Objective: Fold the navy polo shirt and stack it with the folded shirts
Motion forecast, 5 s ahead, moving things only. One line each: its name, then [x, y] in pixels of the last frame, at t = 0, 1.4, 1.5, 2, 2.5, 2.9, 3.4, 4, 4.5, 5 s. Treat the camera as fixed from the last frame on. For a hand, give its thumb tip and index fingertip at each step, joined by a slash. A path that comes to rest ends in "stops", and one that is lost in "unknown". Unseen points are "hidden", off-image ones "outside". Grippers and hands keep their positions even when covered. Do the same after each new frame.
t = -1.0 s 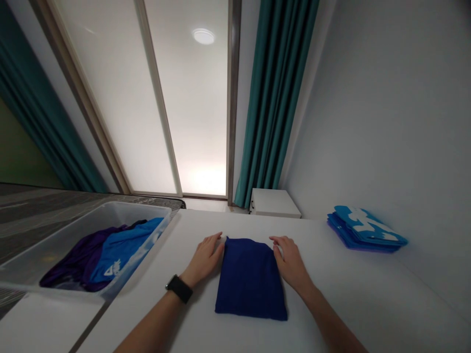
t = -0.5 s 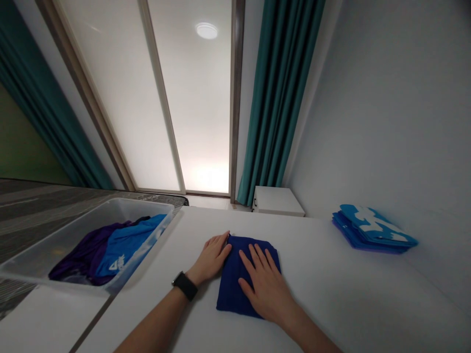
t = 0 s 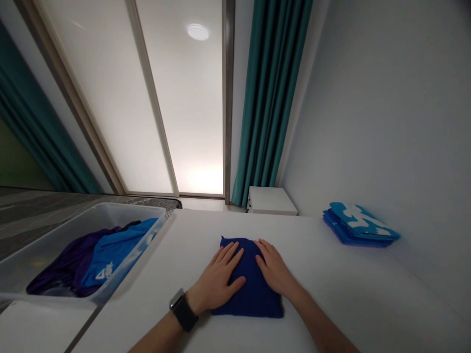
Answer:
folded navy polo shirt: [249, 278] [245, 279] [243, 284] [245, 300] [261, 287] [261, 289] [262, 286] [262, 277] [272, 269] [325, 277]
left hand: [243, 279]/[245, 250] [228, 246]/[230, 242] [231, 248]/[232, 245] [241, 249]/[239, 255] [241, 245]/[236, 251] [239, 249]/[236, 251] [240, 248]/[232, 253] [238, 245]/[234, 252] [247, 245]/[244, 251] [294, 242]/[288, 249]
right hand: [258, 255]/[254, 242] [257, 249]/[257, 243] [256, 254]/[258, 246] [260, 273]/[254, 267] [264, 247]/[263, 247] [266, 245]/[262, 245] [267, 244]/[262, 245] [268, 242]/[262, 245] [277, 239]/[270, 241] [326, 244]/[319, 249]

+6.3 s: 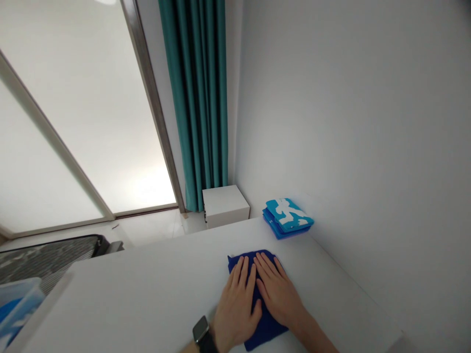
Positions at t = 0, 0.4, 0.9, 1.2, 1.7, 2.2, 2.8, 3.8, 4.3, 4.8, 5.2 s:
folded navy polo shirt: [259, 294] [259, 294] [259, 294] [259, 294] [264, 294] [271, 298] [286, 275] [294, 209] [286, 208] stops
left hand: [260, 301]/[260, 265] [242, 286]/[241, 259] [264, 320]/[259, 277] [257, 317]/[255, 278] [237, 259]/[237, 257] [240, 274]/[238, 270] [266, 249]/[269, 249] [274, 195]/[278, 197] [268, 199]/[273, 201] stops
right hand: [260, 280]/[252, 260] [257, 279]/[255, 256] [259, 277]/[251, 259] [257, 277]/[251, 258] [267, 257]/[260, 248] [274, 272]/[273, 269] [290, 245]/[283, 241] [298, 195]/[297, 198] [294, 199]/[295, 198] [315, 215]/[313, 220] [305, 211]/[310, 221]

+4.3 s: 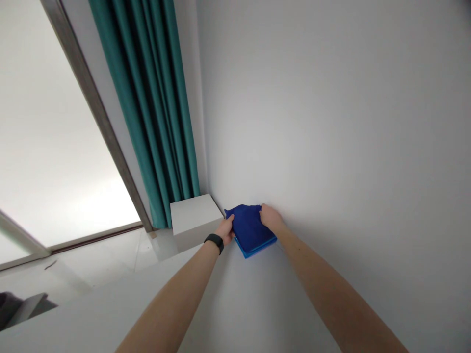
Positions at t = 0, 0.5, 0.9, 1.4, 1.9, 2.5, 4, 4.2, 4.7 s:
left hand: [234, 216]/[240, 216] [234, 216]/[238, 217] [234, 216]/[239, 217] [235, 212]/[237, 218] [235, 212]/[235, 217] [244, 222]/[233, 217] [235, 228]/[234, 220] [233, 230]/[232, 220] [241, 236]/[242, 224]
right hand: [260, 212]/[261, 211] [279, 230]/[278, 236] [271, 226]/[275, 237] [276, 229]/[274, 237] [271, 230]/[274, 240] [253, 221]/[249, 212] [238, 222]/[235, 211] [241, 219]/[238, 209] [247, 229]/[244, 218]

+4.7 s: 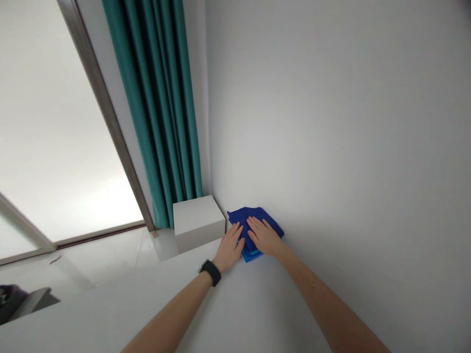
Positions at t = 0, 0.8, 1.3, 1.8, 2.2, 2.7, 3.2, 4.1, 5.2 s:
left hand: [243, 239]/[244, 227] [240, 269]/[245, 254] [240, 268]/[246, 254] [240, 268]/[245, 253] [235, 264]/[242, 263] [234, 270]/[241, 272] [231, 278]/[238, 279] [167, 311]/[176, 309] outside
right hand: [249, 232]/[246, 221] [263, 222]/[261, 216] [246, 231]/[246, 217] [244, 234]/[243, 220] [256, 270]/[254, 249] [258, 277]/[252, 261] [251, 282]/[245, 265] [197, 306]/[192, 287] outside

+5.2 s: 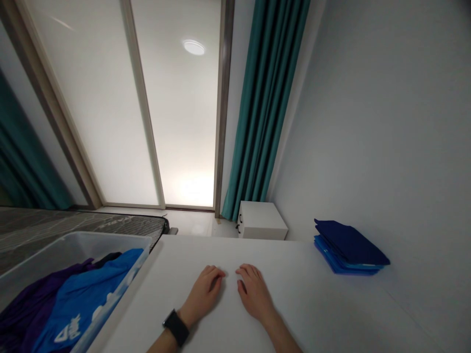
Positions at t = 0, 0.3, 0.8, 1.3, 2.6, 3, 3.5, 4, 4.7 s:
bright blue shirt with white logo: [87, 297] [87, 297] [87, 297] [87, 297] [22, 329] outside outside [112, 316] [206, 348]
left hand: [220, 278]/[225, 281] [219, 281]/[225, 283] [217, 286]/[224, 286] [178, 305]/[184, 300] outside/[46, 338] outside/[57, 326] [46, 302]/[79, 276] [151, 280]/[156, 292] [183, 293]/[191, 298]
right hand: [243, 282]/[235, 274] [244, 283]/[235, 277] [240, 288]/[232, 282] [189, 298]/[179, 295] [88, 301]/[88, 305] [58, 330]/[51, 340] [104, 282]/[94, 274] [183, 224]/[196, 240] [242, 295]/[241, 282]

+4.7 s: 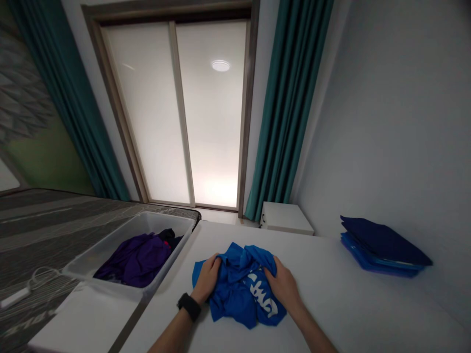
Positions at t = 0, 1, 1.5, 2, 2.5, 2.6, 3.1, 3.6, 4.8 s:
bright blue shirt with white logo: [241, 283] [246, 284] [246, 287] [246, 288] [246, 287] [246, 287] [245, 289] [247, 288] [246, 296]
left hand: [221, 255]/[226, 261] [218, 264]/[222, 262] [226, 265]/[227, 266] [221, 261]/[223, 265] [231, 275]/[230, 275] [230, 274]/[230, 275] [239, 241]/[238, 248] [238, 256]/[232, 256] [240, 243]/[241, 246]
right hand: [267, 267]/[265, 259] [295, 274]/[288, 273] [288, 273]/[284, 268] [285, 275]/[284, 267] [284, 274]/[284, 277] [286, 274]/[287, 277] [273, 270]/[270, 259] [305, 277]/[297, 278] [243, 254]/[242, 256]

